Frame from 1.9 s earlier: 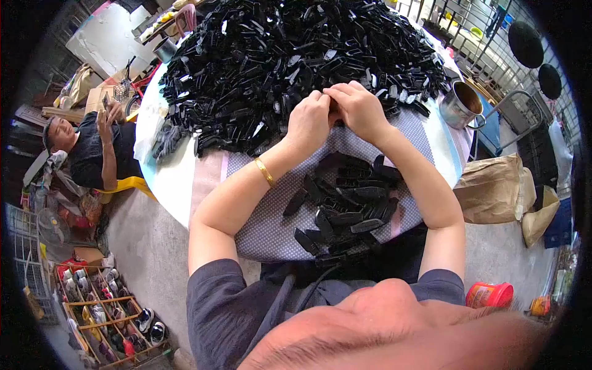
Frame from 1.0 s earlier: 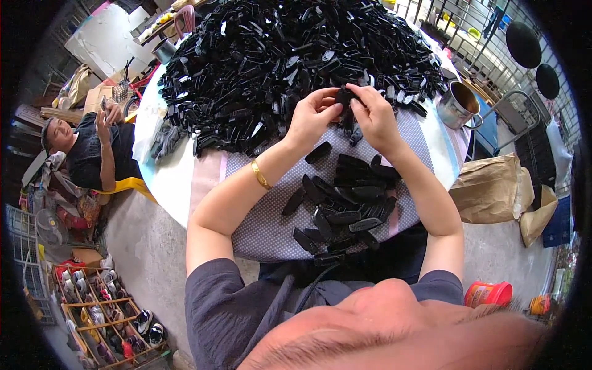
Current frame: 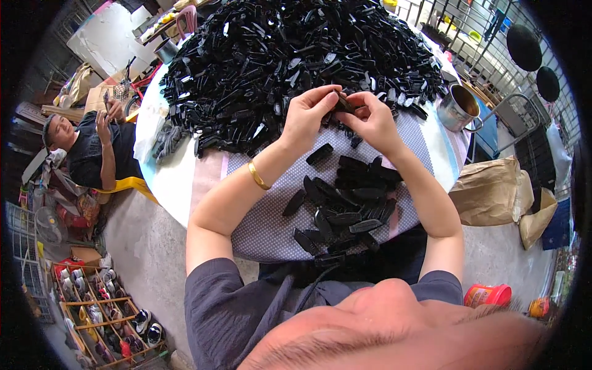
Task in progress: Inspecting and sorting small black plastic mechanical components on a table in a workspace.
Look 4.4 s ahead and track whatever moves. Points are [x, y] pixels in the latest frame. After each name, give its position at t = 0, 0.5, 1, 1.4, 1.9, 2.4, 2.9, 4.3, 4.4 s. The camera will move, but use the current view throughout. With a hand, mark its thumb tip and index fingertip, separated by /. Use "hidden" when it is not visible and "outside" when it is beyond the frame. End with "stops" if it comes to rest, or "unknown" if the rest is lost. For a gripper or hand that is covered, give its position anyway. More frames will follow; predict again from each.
black plastic clip: [341, 102] [353, 114] hidden hidden hidden hidden hidden hidden hidden
black plastic clip: hidden hidden [361, 138] [344, 110] [343, 110] [342, 106] [343, 111] hidden hidden
left hand: [332, 95]/[338, 88] [352, 125]/[356, 114] [356, 142]/[357, 132] [335, 113]/[340, 104] [330, 113]/[339, 101] [336, 99]/[340, 90] [338, 103]/[345, 94] stops
right hand: [345, 111]/[347, 95] [377, 100]/[366, 86] [375, 87]/[371, 79] [356, 109]/[351, 100] [357, 112]/[352, 102] [347, 113]/[348, 102] [344, 130]/[344, 118] [356, 107]/[352, 97] [351, 110]/[350, 100]

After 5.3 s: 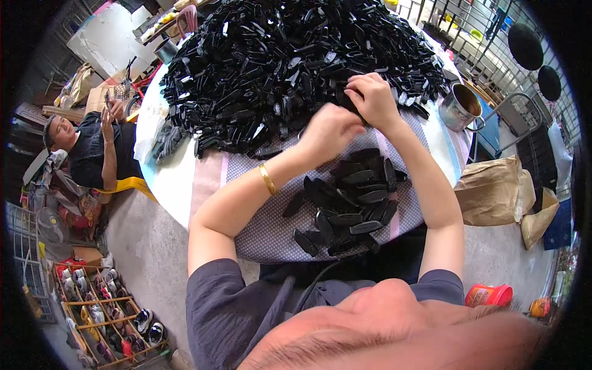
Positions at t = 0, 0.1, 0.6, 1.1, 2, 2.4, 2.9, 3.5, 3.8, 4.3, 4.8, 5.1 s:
black plastic clip: hidden [353, 95] [379, 88] [343, 97] [341, 107] [362, 156] hidden hidden hidden hidden hidden hidden
black plastic clip half: hidden hidden hidden hidden hidden hidden hidden [342, 112] [333, 98] [337, 95] [342, 104] [330, 102]
black plastic clip half: hidden hidden hidden hidden hidden hidden [360, 81] [375, 86] [344, 96] [347, 100] [347, 107] [335, 106]
left hand: [358, 135]/[358, 125] [347, 125]/[345, 115] [347, 119]/[344, 110] [338, 105]/[339, 90] [336, 103]/[342, 95] [367, 161]/[371, 147] [333, 121]/[328, 115] [338, 118]/[339, 103] [328, 99]/[328, 88] [333, 102]/[337, 89] [336, 99]/[343, 91] [315, 87]/[330, 89]
right hand: [349, 91]/[349, 84] [347, 93]/[350, 88] [367, 89]/[367, 74] [350, 107]/[347, 92] [345, 123]/[344, 112] [370, 83]/[363, 67] [359, 83]/[358, 77] [364, 90]/[364, 85] [349, 102]/[346, 92] [344, 109]/[342, 93] [336, 119]/[337, 111] [333, 122]/[333, 113]

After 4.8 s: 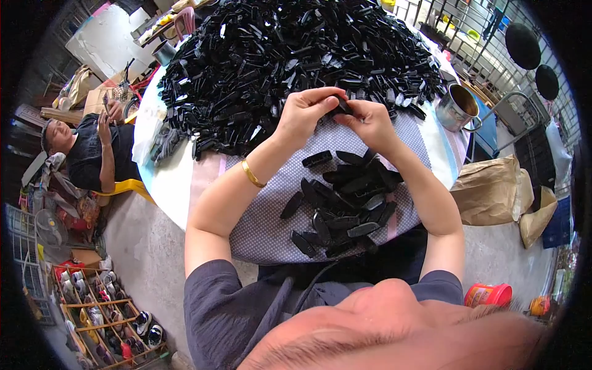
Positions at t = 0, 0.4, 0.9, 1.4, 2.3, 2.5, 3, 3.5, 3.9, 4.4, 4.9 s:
black plastic clip half: [346, 108] [334, 108] [347, 98] [347, 106] hidden hidden hidden hidden [340, 106] hidden hidden
left hand: [335, 100]/[342, 93] [314, 88]/[329, 91] [323, 93]/[332, 91] [339, 109]/[339, 99] [337, 121]/[339, 116] [342, 128]/[344, 119] [338, 123]/[341, 108] [340, 122]/[342, 110] [340, 113]/[342, 100] [343, 119]/[340, 101] [348, 122]/[345, 104]
right hand: [335, 120]/[336, 113] [332, 124]/[332, 114] [346, 106]/[345, 95] [351, 112]/[343, 95] [348, 115]/[340, 109] [348, 116]/[341, 113] [350, 115]/[343, 113] [351, 114]/[346, 112] [347, 109]/[342, 97] [350, 114]/[342, 100] [352, 112]/[347, 99]

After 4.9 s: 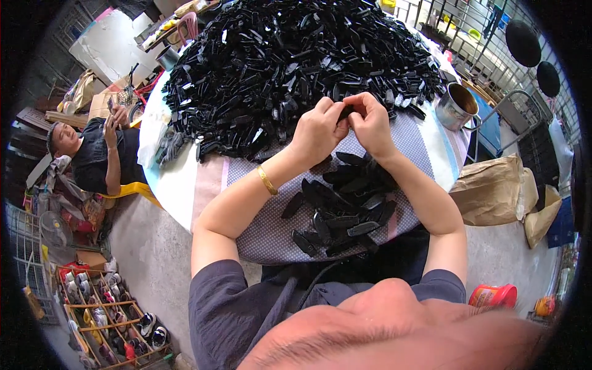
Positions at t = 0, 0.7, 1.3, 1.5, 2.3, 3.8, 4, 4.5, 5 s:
black plastic clip half: [345, 112] [343, 114] [341, 113] [340, 113] [342, 113] [337, 115] [338, 116] [341, 101] [326, 109]
left hand: [347, 123]/[343, 106] [339, 123]/[339, 110] [337, 119]/[340, 104] [340, 118]/[341, 103] [337, 111]/[342, 102] [336, 124]/[335, 108] [333, 123]/[337, 109] [336, 110]/[333, 106] [329, 116]/[329, 103]
right hand: [351, 113]/[345, 101] [347, 113]/[340, 105] [348, 113]/[343, 103] [351, 110]/[345, 100] [352, 109]/[343, 96] [347, 114]/[341, 106] [346, 117]/[341, 106] [355, 110]/[357, 101] [343, 126]/[340, 114]

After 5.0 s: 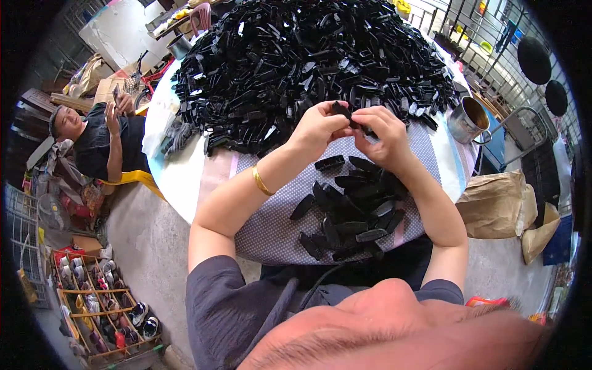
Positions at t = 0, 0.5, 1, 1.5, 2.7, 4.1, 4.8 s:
black plastic clip half: [341, 112] [342, 114] [343, 114] [342, 117] [353, 112] [353, 127] [346, 168]
black plastic clip half: [367, 131] [361, 125] [357, 124] [353, 125] [364, 112] hidden hidden
left hand: [345, 119]/[345, 106] [347, 126]/[345, 103] [348, 123]/[345, 106] [349, 127]/[346, 107] [356, 122]/[359, 114] [356, 134]/[342, 131] [349, 160]/[343, 179]
right hand: [358, 130]/[357, 118] [354, 129]/[353, 113] [355, 131]/[353, 113] [355, 133]/[352, 113] [368, 117]/[364, 103] [359, 138]/[361, 135] [355, 164]/[358, 182]

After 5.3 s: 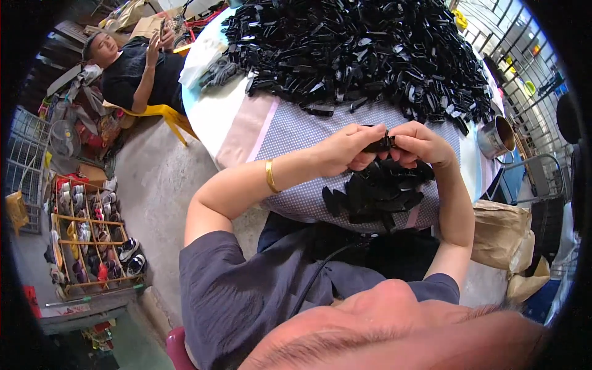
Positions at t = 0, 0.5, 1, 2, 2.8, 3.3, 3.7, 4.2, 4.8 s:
black plastic clip half: [376, 144] [378, 137] [387, 119] [384, 107] [388, 112] [387, 107] [387, 109] [387, 107] [368, 93]
black plastic clip half: [388, 142] [389, 135] [400, 119] [407, 111] [403, 119] [419, 110] [407, 111] [405, 111] [420, 99]
left hand: [381, 124]/[380, 156] [379, 114]/[380, 146] [388, 97]/[388, 130] [380, 95]/[390, 106] [386, 119]/[393, 111] [382, 114]/[387, 98] [380, 113]/[383, 103] [383, 112]/[385, 97] [366, 82]/[374, 78]
right hand: [393, 140]/[389, 156] [393, 131]/[389, 149] [405, 114]/[396, 134] [394, 111]/[393, 101] [397, 125]/[399, 115] [405, 112]/[404, 104] [393, 115]/[390, 104] [392, 111]/[390, 102] [423, 96]/[412, 89]

